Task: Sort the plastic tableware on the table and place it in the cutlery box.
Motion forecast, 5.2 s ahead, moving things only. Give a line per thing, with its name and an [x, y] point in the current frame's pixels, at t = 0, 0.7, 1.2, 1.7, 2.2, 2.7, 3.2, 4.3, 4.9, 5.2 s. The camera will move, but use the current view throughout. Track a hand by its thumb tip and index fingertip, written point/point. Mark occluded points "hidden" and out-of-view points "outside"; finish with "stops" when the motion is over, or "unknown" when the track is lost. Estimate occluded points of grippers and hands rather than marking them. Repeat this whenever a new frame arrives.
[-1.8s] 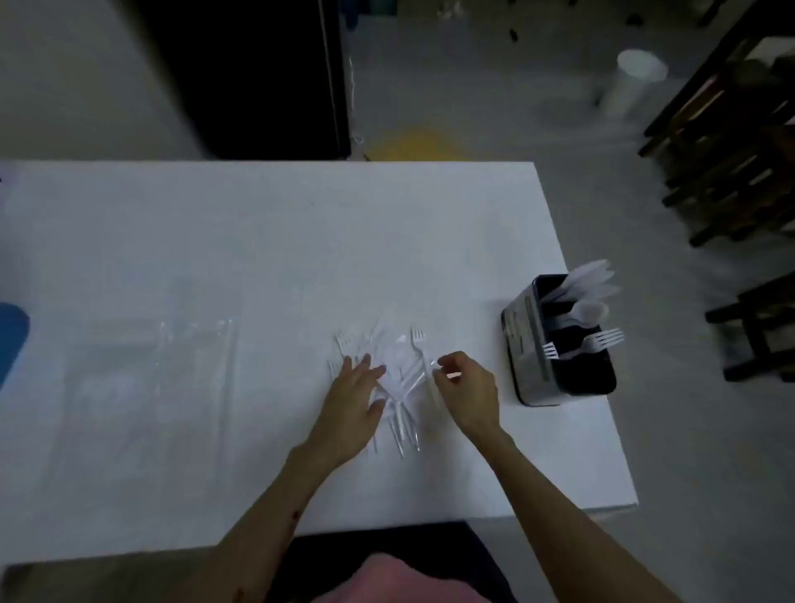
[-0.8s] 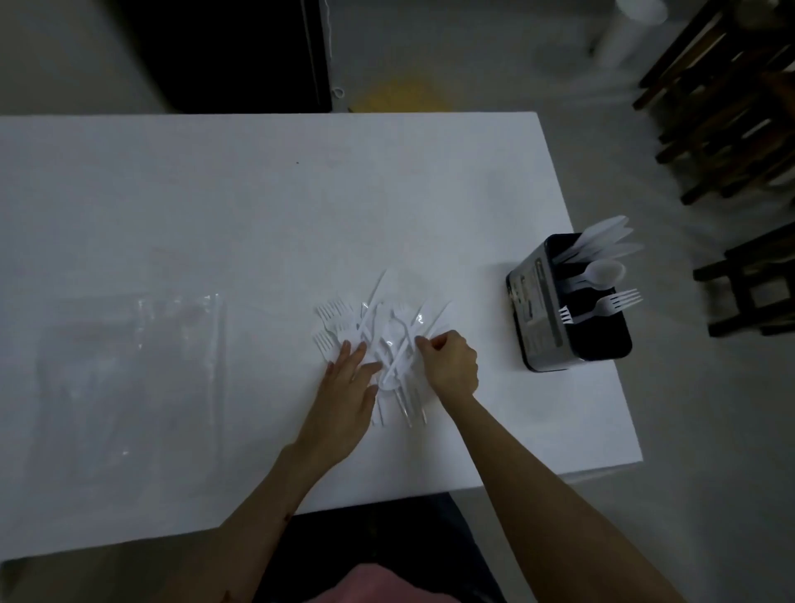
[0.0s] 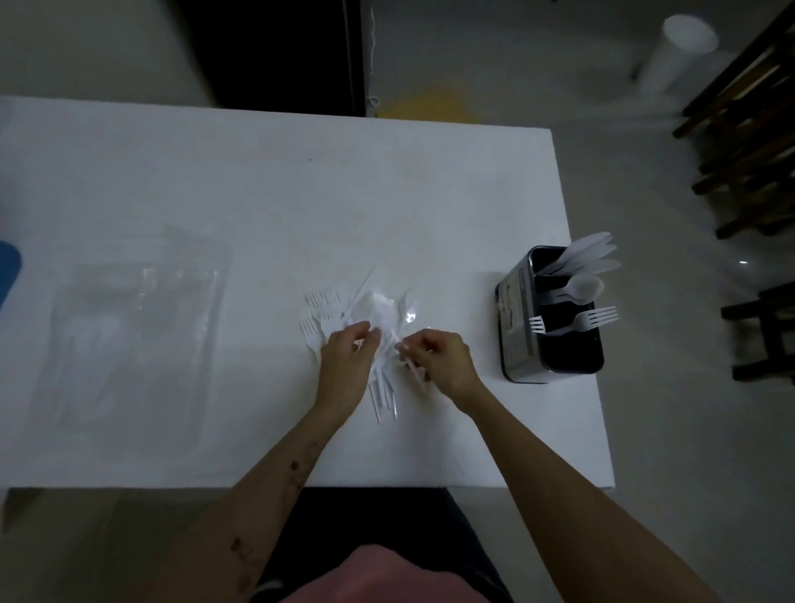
bunch of white plastic knives: hidden [342, 365] [352, 349] [335, 361] [342, 366] [344, 367] [358, 343] [349, 316] [343, 337] [340, 329]
white plastic knife: hidden hidden hidden [384, 342] [430, 339] [431, 312] hidden hidden hidden hidden
white plastic knife: hidden hidden hidden [340, 289] [340, 289] [340, 289] [340, 289] [340, 289] [342, 252] [302, 301]
left hand: [374, 331]/[375, 326] [347, 349]/[353, 346] [372, 332]/[374, 336] [339, 351]/[348, 346] [348, 358]/[357, 354] [351, 358]/[357, 355] [367, 330]/[371, 328] [356, 305]/[355, 302] [355, 322]/[351, 318] [351, 306]/[350, 304]
right hand: [403, 343]/[402, 349] [430, 345]/[446, 348] [380, 359]/[388, 367] [412, 355]/[413, 347] [439, 372]/[442, 363] [432, 350]/[440, 359] [406, 354]/[418, 341] [389, 330]/[402, 327] [410, 287]/[411, 289] [375, 339]/[378, 344]

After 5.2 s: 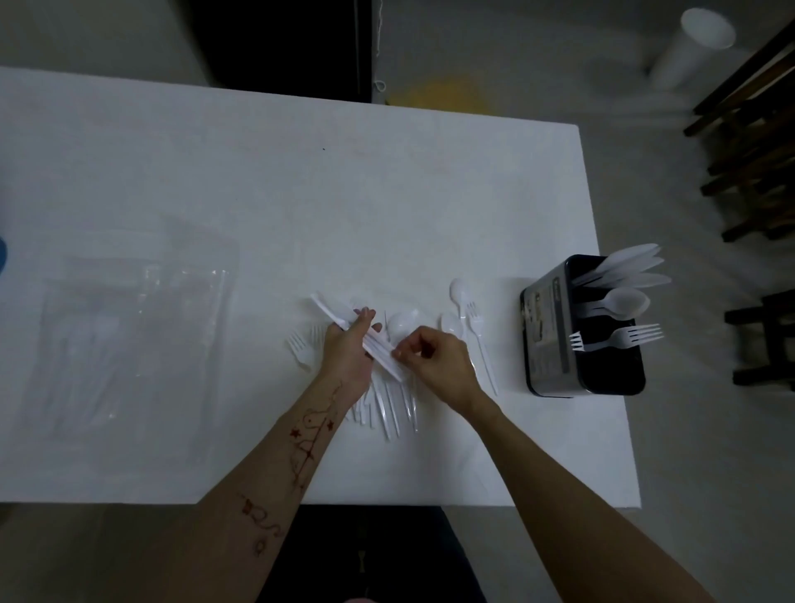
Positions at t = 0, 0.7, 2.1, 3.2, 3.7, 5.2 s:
bunch of white plastic knives: [360, 338] [338, 378] [341, 379] [350, 386] [358, 381] [321, 373]
white plastic spoon: [405, 324] [405, 324] [405, 324] [443, 335] [441, 343] [441, 343]
left hand: [372, 313]/[371, 311] [344, 354]/[348, 352] [355, 379]/[358, 359] [370, 371]/[367, 362] [376, 365]/[372, 356] [330, 345]/[327, 338]
right hand: [397, 349]/[401, 354] [382, 345]/[393, 363] [378, 344]/[392, 356] [419, 373]/[428, 385] [425, 375]/[436, 374] [366, 334]/[384, 349]

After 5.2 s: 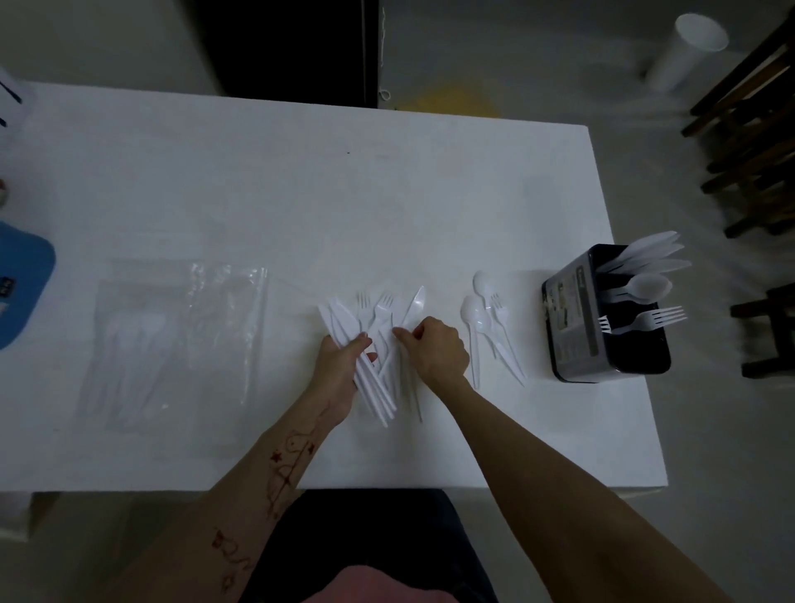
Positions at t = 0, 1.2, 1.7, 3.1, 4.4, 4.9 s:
bunch of white plastic knives: [359, 362] [363, 363] [373, 361] [359, 361] [339, 366] [338, 368]
white plastic fork: hidden hidden hidden [408, 352] [425, 331] [427, 336]
left hand: [367, 335]/[363, 329] [369, 330]/[370, 339] [394, 338]/[383, 338] [373, 343]/[372, 336] [352, 341]/[348, 334] [352, 343]/[348, 335]
right hand: [398, 325]/[415, 339] [411, 372]/[422, 375] [394, 375]/[399, 382] [430, 378]/[439, 380] [434, 349]/[440, 354] [393, 346]/[401, 349]

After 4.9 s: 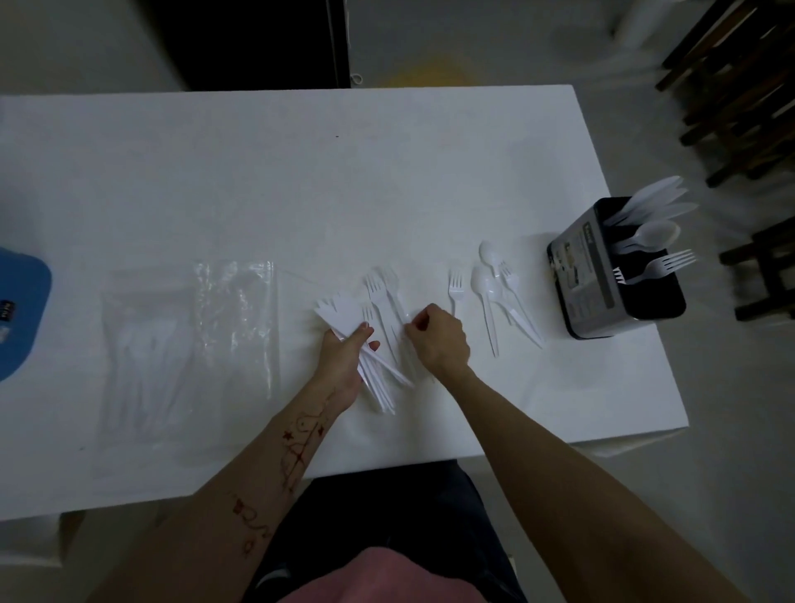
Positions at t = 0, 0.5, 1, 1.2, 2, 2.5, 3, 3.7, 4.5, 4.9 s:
bunch of white plastic knives: [359, 352] [364, 351] [370, 348] [372, 345] [360, 348] [361, 346] [362, 341] [357, 344] [342, 352] [323, 363]
white plastic fork: [397, 298] [443, 292] stops
white plastic fork: [379, 307] [379, 307] [379, 307] [379, 307] [379, 307] [379, 307] [379, 307] [432, 297] [447, 304] [447, 304]
white plastic knife: hidden hidden hidden hidden hidden hidden hidden [402, 319] [351, 333] hidden
left hand: [370, 325]/[364, 319] [373, 323]/[371, 320] [383, 324]/[378, 316] [385, 319]/[381, 312] [367, 318]/[366, 315] [369, 321]/[365, 316] [381, 314]/[373, 312] [376, 326]/[363, 321] [359, 330]/[356, 325] [337, 346]/[325, 339]
right hand: [410, 324]/[418, 327] [414, 344]/[431, 344] [440, 334]/[445, 338] [425, 334]/[428, 335] [400, 344]/[417, 347] [413, 348]/[422, 347] [392, 343]/[389, 346] [442, 333]/[451, 335] [379, 361]/[387, 366] [390, 350]/[398, 345]

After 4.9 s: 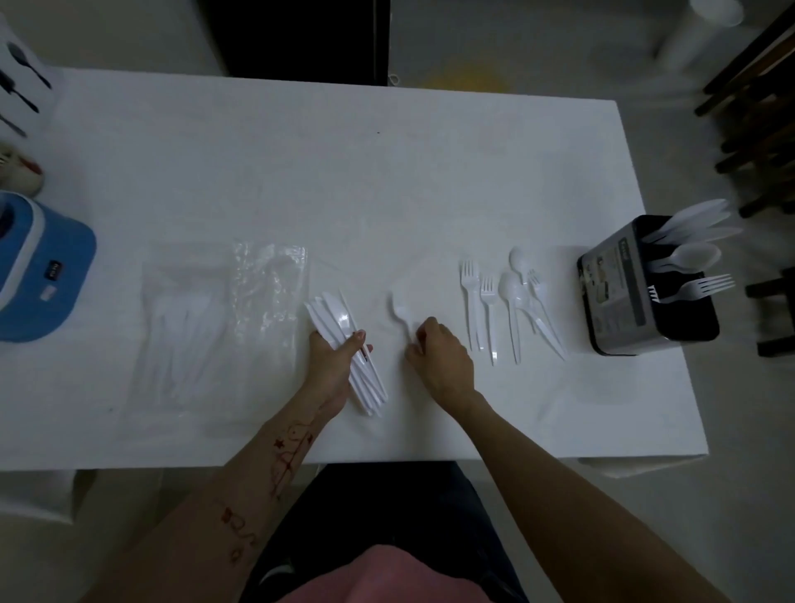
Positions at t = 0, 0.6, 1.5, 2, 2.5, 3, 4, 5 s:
bunch of white plastic knives: [348, 352] [434, 312] [674, 174] [710, 153] [698, 163] [693, 185] [685, 222] [685, 222]
white plastic spoon: [538, 323] hidden hidden hidden hidden hidden hidden [526, 286]
white plastic spoon: [512, 310] [512, 310] [512, 310] [512, 310] [512, 310] [512, 310] [511, 298] [473, 316]
white plastic fork: [405, 317] [450, 295] stops
left hand: [364, 336]/[352, 328] [444, 290]/[447, 296] [701, 172]/[670, 160] [733, 151]/[714, 128] [720, 177]/[702, 153] [672, 229]/[657, 222] [488, 306]/[486, 283] [500, 302]/[499, 301]
right hand: [414, 346]/[422, 342] [492, 331]/[492, 323] [749, 193]/[740, 181] [760, 186]/[737, 184] [760, 183]/[730, 182] [716, 187]/[697, 164] [518, 314]/[527, 317] [527, 316]/[539, 318]

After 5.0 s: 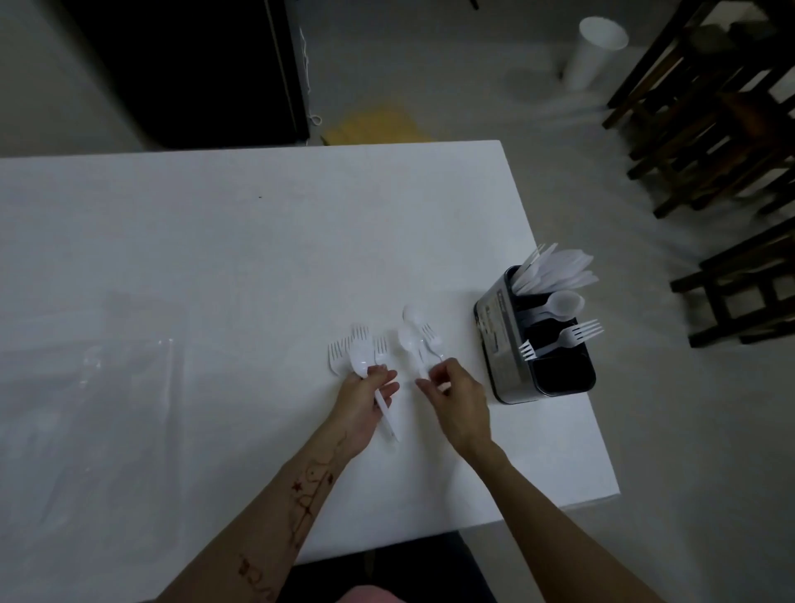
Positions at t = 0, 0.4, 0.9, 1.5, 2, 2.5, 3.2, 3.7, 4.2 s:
white plastic spoon: [414, 321] [414, 321] [347, 388] hidden hidden hidden hidden hidden hidden
bunch of white plastic spoons: hidden [355, 384] [347, 388] [319, 411] [410, 290] [551, 299] [553, 313] stops
white plastic fork: [381, 354] [381, 354] [381, 354] [413, 352] hidden hidden [417, 360] [417, 360] [403, 351]
left hand: [387, 370]/[391, 367] [355, 363]/[367, 362] [358, 373]/[356, 367] [321, 399]/[326, 397] [420, 284]/[427, 280] [559, 296]/[562, 301] [384, 353]/[386, 339] [387, 353]/[395, 358] [363, 367]/[365, 366]
right hand: [420, 380]/[432, 379] [418, 376]/[440, 373] [373, 412]/[376, 415] [378, 415]/[387, 375] [493, 336]/[486, 318] [600, 300]/[597, 276] [441, 371]/[452, 353] [401, 382]/[404, 390] [393, 386]/[396, 390]

